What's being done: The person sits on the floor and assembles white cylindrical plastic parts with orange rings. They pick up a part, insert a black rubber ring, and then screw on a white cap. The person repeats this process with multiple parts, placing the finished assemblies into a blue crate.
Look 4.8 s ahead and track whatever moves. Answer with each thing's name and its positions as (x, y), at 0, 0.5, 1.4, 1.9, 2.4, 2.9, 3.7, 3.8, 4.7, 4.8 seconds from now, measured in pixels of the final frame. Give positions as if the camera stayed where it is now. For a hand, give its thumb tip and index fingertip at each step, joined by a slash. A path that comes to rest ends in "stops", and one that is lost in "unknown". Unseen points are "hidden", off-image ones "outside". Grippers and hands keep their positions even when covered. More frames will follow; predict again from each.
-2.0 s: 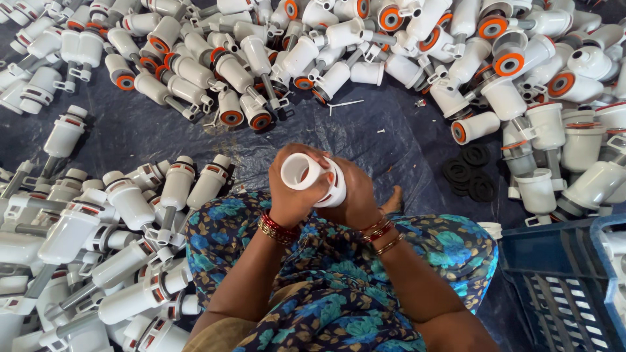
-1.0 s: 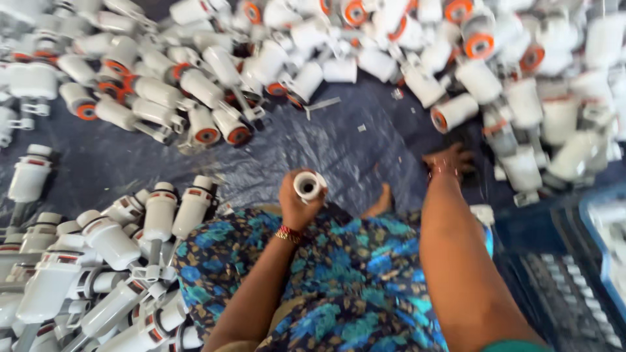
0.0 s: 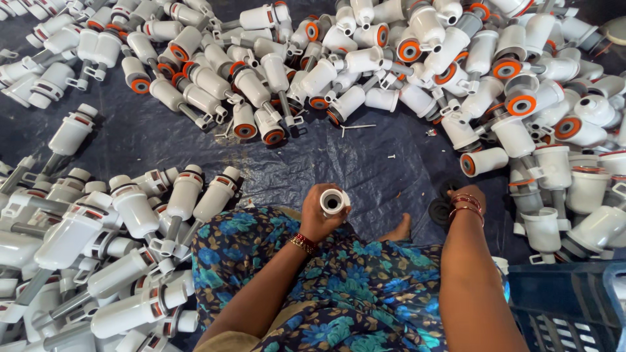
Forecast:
white valve assembly with slotted cap: (333, 203) (340, 203) (350, 197) (351, 192) (333, 198) (35, 223) (94, 235) stops
black rubber ring: (452, 190) (416, 178) (350, 193) (351, 196) (333, 203) (247, 205) (99, 207) stops
white valve body with orange seal and grey stem: (536, 219) (536, 219) (536, 219) (536, 219) (536, 219) (536, 219) (536, 219) (543, 210) (333, 205) (328, 206)
left hand: (350, 207)/(337, 189) (352, 213)/(340, 191) (340, 193)/(345, 175) (341, 195)/(342, 176) (352, 212)/(338, 187) (255, 164)/(217, 153) (314, 195)/(308, 181) (315, 195)/(310, 181) (321, 219)/(315, 209) (316, 211)/(314, 212)
right hand: (449, 192)/(462, 198) (416, 173)/(416, 165) (351, 200)/(354, 177) (345, 201)/(354, 179) (357, 212)/(350, 182) (478, 141)/(502, 136) (520, 181)/(531, 178) (537, 177)/(546, 170) (370, 220)/(368, 196) (428, 213)/(436, 193)

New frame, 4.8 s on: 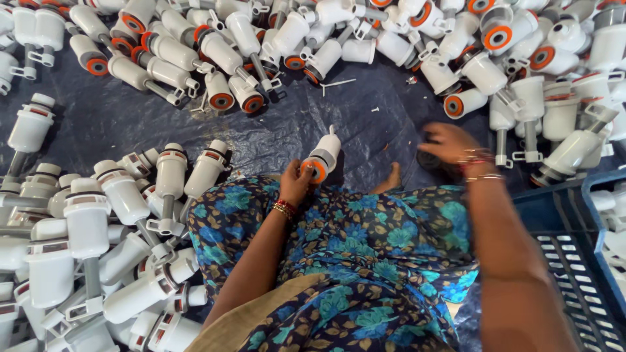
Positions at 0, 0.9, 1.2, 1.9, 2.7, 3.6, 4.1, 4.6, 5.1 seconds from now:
white valve body with orange seal and grey stem: (323, 156) (323, 168) (317, 159) (320, 140) (322, 136) (326, 137) (325, 139) (325, 145) (327, 143)
white slotted threaded cap: hidden (498, 184) (430, 134) (336, 165) (332, 167) (331, 171) (330, 177) stops
left hand: (312, 164)/(309, 166) (316, 166)/(316, 158) (316, 165)/(314, 156) (325, 163)/(327, 152) (324, 159)/(327, 153) (323, 164)/(324, 154) (327, 168)/(324, 157) (326, 172)/(324, 164) (327, 168)/(327, 162)
right hand: (421, 149)/(427, 130) (491, 177)/(516, 165) (435, 133)/(436, 118) (347, 152)/(342, 149) (341, 155)/(339, 149) (334, 161)/(338, 149) (329, 168)/(335, 156) (329, 174)/(333, 167) (332, 170)/(335, 163)

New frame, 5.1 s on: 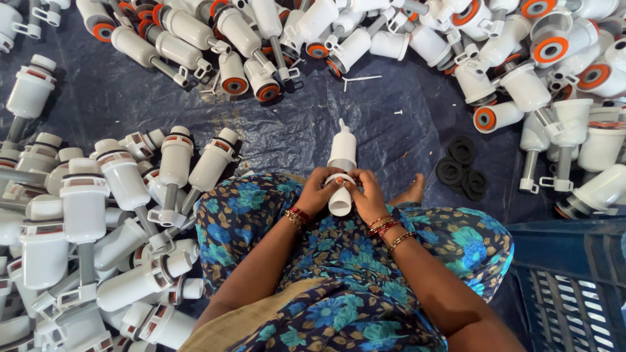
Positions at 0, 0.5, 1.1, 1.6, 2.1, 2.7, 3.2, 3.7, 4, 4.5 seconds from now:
white slotted threaded cap: (340, 195) (339, 192) (339, 185) (342, 183) (334, 176) (335, 175) (340, 178) (342, 182) (341, 186) (341, 190)
left hand: (340, 181)/(340, 174) (337, 177)/(338, 172) (335, 172)/(336, 164) (335, 173)/(335, 163) (325, 161)/(327, 152) (326, 167)/(323, 159) (331, 170)/(329, 161) (336, 171)/(338, 162) (337, 173)/(339, 164) (338, 177)/(340, 168)
right hand: (345, 183)/(348, 175) (344, 180)/(346, 172) (346, 175)/(350, 165) (352, 172)/(353, 164) (348, 172)/(350, 160) (346, 175)/(349, 160) (351, 173)/(351, 162) (350, 175)/(348, 161) (348, 178)/(348, 165) (348, 180)/(349, 168)

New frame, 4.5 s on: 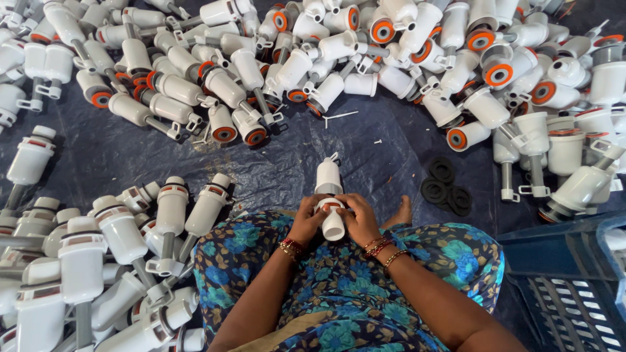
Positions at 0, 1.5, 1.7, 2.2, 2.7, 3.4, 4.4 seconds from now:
white slotted threaded cap: (332, 219) (339, 217) (338, 225) (337, 217) (334, 234) (330, 213) (336, 209)
left hand: (327, 207)/(329, 198) (330, 211)/(328, 198) (335, 217)/(331, 203) (331, 211)/(329, 197) (333, 223)/(331, 213) (340, 232)/(320, 196) (346, 232)/(325, 191)
right hand: (336, 208)/(336, 198) (342, 208)/(344, 195) (339, 213)/(338, 200) (339, 207)/(342, 194) (331, 222)/(337, 211) (338, 205)/(342, 197) (343, 204)/(340, 191)

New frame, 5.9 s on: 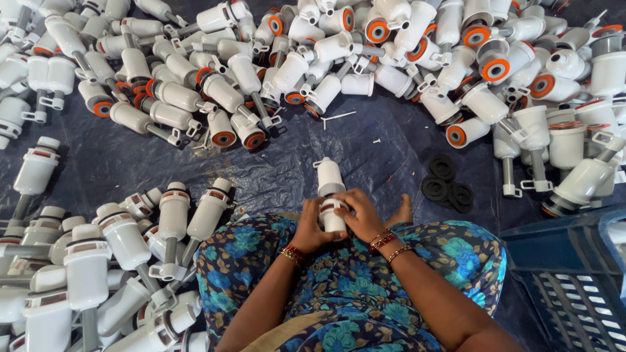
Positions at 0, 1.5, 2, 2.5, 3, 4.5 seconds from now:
white valve body with orange seal and grey stem: (331, 179) (340, 175) (358, 173) (360, 171) (376, 172) (387, 278)
white slotted threaded cap: (333, 216) (280, 189) (308, 162) (318, 150) (349, 144) (353, 275)
left hand: (346, 235)/(325, 198) (236, 183)/(290, 166) (315, 165)/(315, 150) (337, 148)/(327, 131) (377, 150)/(362, 126) (391, 298)/(382, 259)
right hand: (335, 210)/(336, 196) (350, 197)/(347, 154) (357, 194)/(362, 153) (355, 193)/(371, 149) (356, 185)/(386, 143) (369, 300)/(349, 220)

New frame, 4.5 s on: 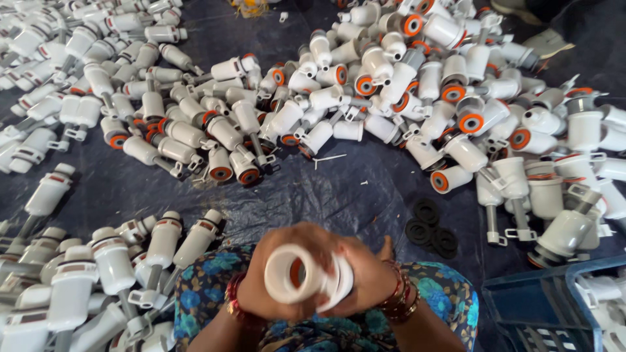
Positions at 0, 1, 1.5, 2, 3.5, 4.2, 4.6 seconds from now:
white valve body with orange seal and grey stem: (331, 280) (300, 238) (310, 234) (310, 237) (300, 237) (307, 239) (293, 239)
white slotted threaded cap: (301, 275) (265, 226) (269, 224) (266, 227) (255, 231) (255, 232) (245, 234)
left hand: (325, 290)/(318, 255) (278, 225)/(272, 211) (277, 218)/(273, 204) (277, 225)/(271, 207) (264, 221)/(253, 213) (260, 224)/(252, 212) (246, 222)/(235, 213)
right hand: (320, 306)/(308, 231) (303, 270)/(307, 204) (431, 202)/(542, 134) (308, 273)/(312, 200) outside/(540, 153) (308, 267)/(308, 199) (281, 253)/(287, 212)

